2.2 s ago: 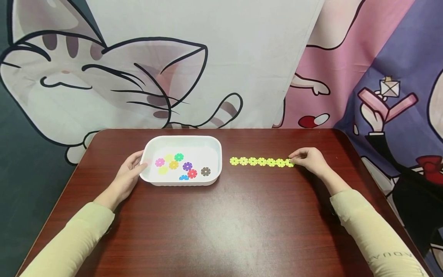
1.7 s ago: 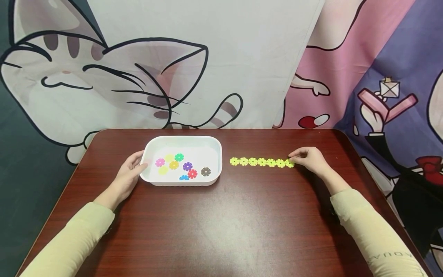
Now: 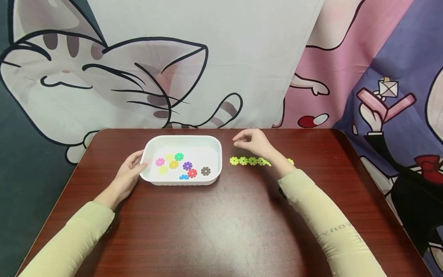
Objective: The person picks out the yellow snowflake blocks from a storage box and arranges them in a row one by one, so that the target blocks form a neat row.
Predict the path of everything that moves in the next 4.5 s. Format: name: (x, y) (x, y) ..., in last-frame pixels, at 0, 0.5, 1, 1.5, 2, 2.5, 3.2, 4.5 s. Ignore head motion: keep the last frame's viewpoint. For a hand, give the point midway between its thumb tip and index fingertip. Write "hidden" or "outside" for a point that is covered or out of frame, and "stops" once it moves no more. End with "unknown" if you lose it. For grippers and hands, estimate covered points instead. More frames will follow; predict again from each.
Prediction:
right hand: (234, 143) (218, 143) (200, 149) (184, 155) (171, 159) (163, 163) (160, 168) (160, 170)

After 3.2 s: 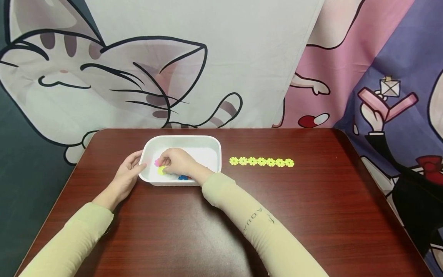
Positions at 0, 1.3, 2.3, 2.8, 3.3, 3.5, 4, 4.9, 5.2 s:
yellow snowflake block: (162, 170) (162, 170) (163, 171) (163, 172) (160, 171) (161, 169) (174, 164) (211, 148) (225, 144)
right hand: (159, 169) (159, 171) (160, 171) (159, 170) (157, 167) (158, 167) (172, 163) (212, 144) (226, 140)

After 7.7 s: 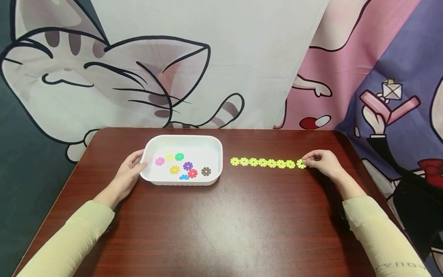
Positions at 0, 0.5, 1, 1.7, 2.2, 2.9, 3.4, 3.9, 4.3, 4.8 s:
right hand: (304, 162) (302, 163) (302, 162) (299, 157) (285, 150) (253, 147) (235, 147) (223, 144) (212, 141) (192, 145)

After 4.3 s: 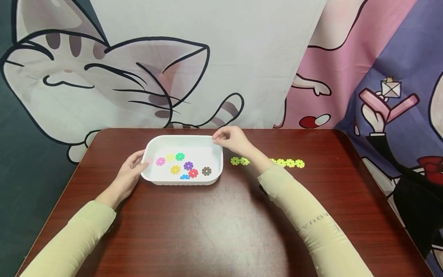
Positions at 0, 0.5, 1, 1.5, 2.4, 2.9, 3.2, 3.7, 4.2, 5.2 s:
yellow snowflake block: (170, 158) (170, 158) (170, 158) (170, 158) (169, 157) (170, 157) (171, 159) (171, 159) (170, 158) (187, 144)
right hand: (212, 141) (192, 145) (177, 156) (168, 157) (165, 157) (166, 159) (166, 161) (166, 160) (167, 157) (185, 141)

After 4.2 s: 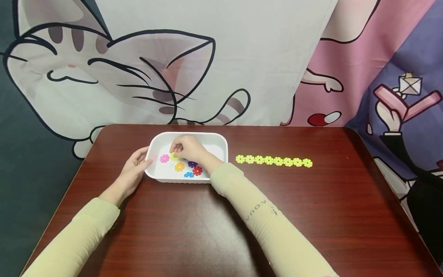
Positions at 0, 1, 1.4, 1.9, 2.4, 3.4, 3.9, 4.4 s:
yellow snowflake block: (174, 155) (191, 142) (214, 142) (236, 144) (259, 147) (305, 155) (318, 161) (318, 164)
right hand: (171, 154) (189, 139) (213, 139) (236, 140) (259, 144) (307, 152) (321, 158) (321, 160)

